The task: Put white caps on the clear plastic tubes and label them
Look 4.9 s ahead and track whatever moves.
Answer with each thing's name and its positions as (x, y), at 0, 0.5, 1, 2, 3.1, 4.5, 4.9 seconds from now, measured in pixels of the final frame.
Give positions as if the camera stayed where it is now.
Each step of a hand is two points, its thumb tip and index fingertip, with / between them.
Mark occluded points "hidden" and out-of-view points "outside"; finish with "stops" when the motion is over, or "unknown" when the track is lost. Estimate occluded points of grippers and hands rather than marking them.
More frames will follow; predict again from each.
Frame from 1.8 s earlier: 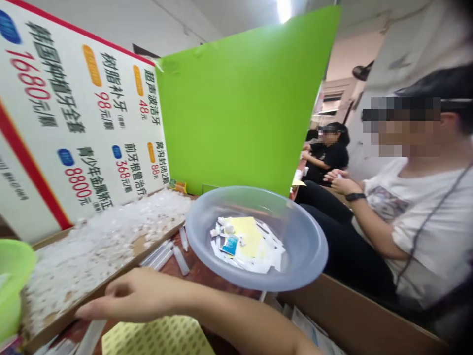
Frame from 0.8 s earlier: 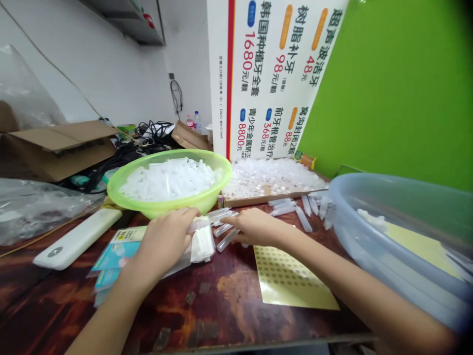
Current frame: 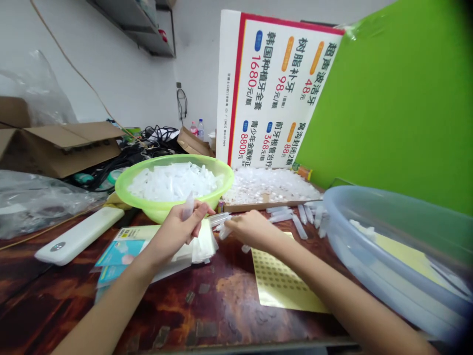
bunch of clear plastic tubes: (190, 210) (214, 227) (213, 222) (193, 204) (217, 220) (208, 212) (196, 207)
left hand: (210, 204)/(213, 217) (227, 213)/(231, 215) (223, 221)/(223, 203) (214, 210)/(196, 214) (237, 241)/(232, 215) (229, 221)/(219, 215) (216, 215)/(207, 210)
right hand: (237, 227)/(235, 230) (229, 215)/(227, 217) (238, 225)/(220, 215) (232, 234)/(227, 226) (221, 214)/(231, 216) (217, 230)/(216, 236) (231, 224)/(245, 228)

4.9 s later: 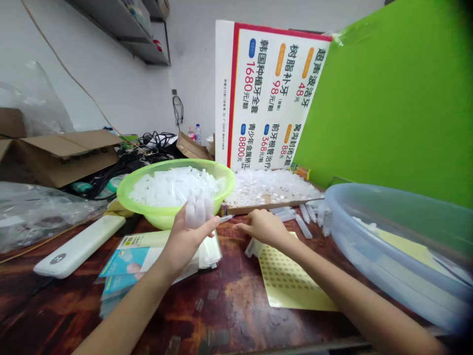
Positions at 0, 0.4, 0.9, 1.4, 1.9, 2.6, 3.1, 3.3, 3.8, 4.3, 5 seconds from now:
bunch of clear plastic tubes: (198, 210) (201, 213) (206, 219) (211, 217) (187, 219) (211, 217) (208, 219) (207, 214) (218, 220) (215, 217) (230, 232)
left hand: (222, 216)/(213, 211) (226, 218)/(215, 218) (232, 223)/(219, 228) (235, 220)/(223, 227) (220, 211)/(209, 207) (237, 227)/(220, 207) (235, 222)/(219, 210) (233, 219)/(215, 207) (241, 231)/(229, 213) (236, 228)/(228, 218) (234, 241)/(231, 231)
right hand: (236, 226)/(249, 229) (263, 206)/(271, 217) (242, 225)/(254, 231) (249, 221)/(250, 221) (252, 221)/(257, 224) (230, 209)/(227, 214) (243, 213)/(238, 210) (243, 208)/(236, 205) (233, 223)/(222, 219) (256, 203)/(261, 199) (247, 226)/(239, 225)

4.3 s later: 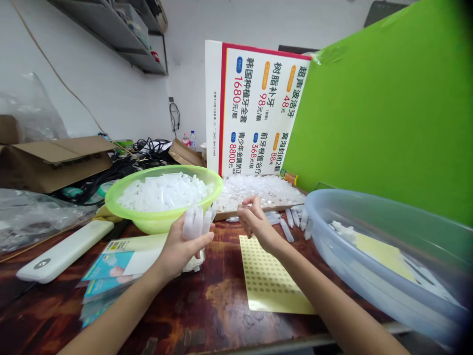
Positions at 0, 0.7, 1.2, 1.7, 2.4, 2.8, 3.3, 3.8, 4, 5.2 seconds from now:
bunch of clear plastic tubes: (197, 222) (212, 236) (214, 237) (209, 230) (208, 237) (202, 231) (202, 234) (197, 239) (198, 242) (202, 243)
left hand: (215, 232)/(210, 222) (215, 245)/(213, 236) (214, 244)/(213, 235) (211, 240)/(208, 229) (211, 245)/(206, 233) (207, 240)/(202, 227) (205, 241)/(200, 229) (203, 247)/(201, 236) (203, 248)/(200, 239) (205, 254)/(201, 247)
right hand: (236, 208)/(241, 204) (228, 230)/(220, 229) (227, 231)/(224, 228) (226, 227)/(226, 229) (223, 227)/(225, 227) (227, 223)/(222, 217) (225, 225)/(223, 220) (224, 228)/(222, 224) (226, 229)/(222, 229) (219, 233)/(218, 234)

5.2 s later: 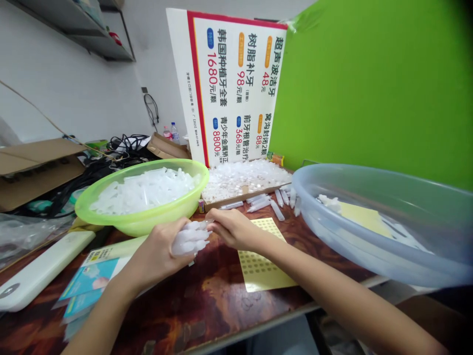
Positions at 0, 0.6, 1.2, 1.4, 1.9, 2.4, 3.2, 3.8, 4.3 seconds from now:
bunch of clear plastic tubes: (191, 239) (197, 239) (209, 241) (208, 235) (176, 217) (201, 233) (197, 224) (206, 221) (208, 230)
left hand: (195, 249)/(190, 243) (197, 250)/(198, 239) (197, 235)/(206, 231) (192, 233)/(203, 224) (194, 219)/(184, 214) (213, 236)/(209, 229) (210, 235)/(204, 225) (211, 239)/(207, 229) (210, 242)/(209, 233)
right hand: (208, 226)/(208, 227) (206, 222)/(214, 232) (210, 205)/(219, 226) (214, 197)/(222, 216) (223, 196)/(230, 204) (225, 190)/(231, 192) (224, 295)/(232, 293) outside unknown

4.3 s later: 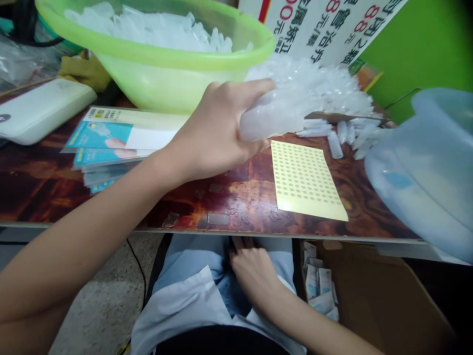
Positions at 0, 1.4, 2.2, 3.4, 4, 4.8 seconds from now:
bunch of clear plastic tubes: (272, 114) (258, 152) (269, 167) (274, 175) (274, 150) (267, 124)
left hand: (268, 135)/(269, 122) (247, 152)/(270, 144) (251, 156)/(276, 150) (264, 162)/(279, 159) (272, 125)/(284, 125) (293, 149)/(281, 138)

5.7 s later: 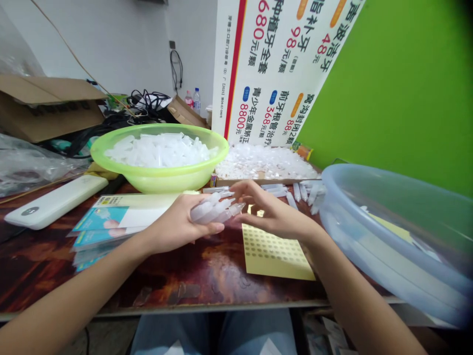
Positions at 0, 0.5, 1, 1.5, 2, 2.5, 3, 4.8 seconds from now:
bunch of clear plastic tubes: (214, 209) (210, 200) (205, 201) (204, 204) (217, 207) (187, 181) (183, 180) (199, 191)
clear plastic tube: hidden hidden hidden (217, 218) (219, 217) (213, 204) stops
left hand: (228, 227)/(222, 220) (224, 218)/(217, 211) (218, 220)/(213, 214) (220, 226)/(217, 225) (208, 208)/(221, 198) (199, 184)/(192, 182) (197, 183)/(191, 180) (219, 199)/(214, 201)
right hand: (232, 218)/(229, 206) (232, 206)/(228, 198) (231, 211)/(221, 205) (229, 206)/(231, 219) (231, 186)/(241, 208) (232, 189)/(240, 203) (245, 171)/(245, 168) unknown

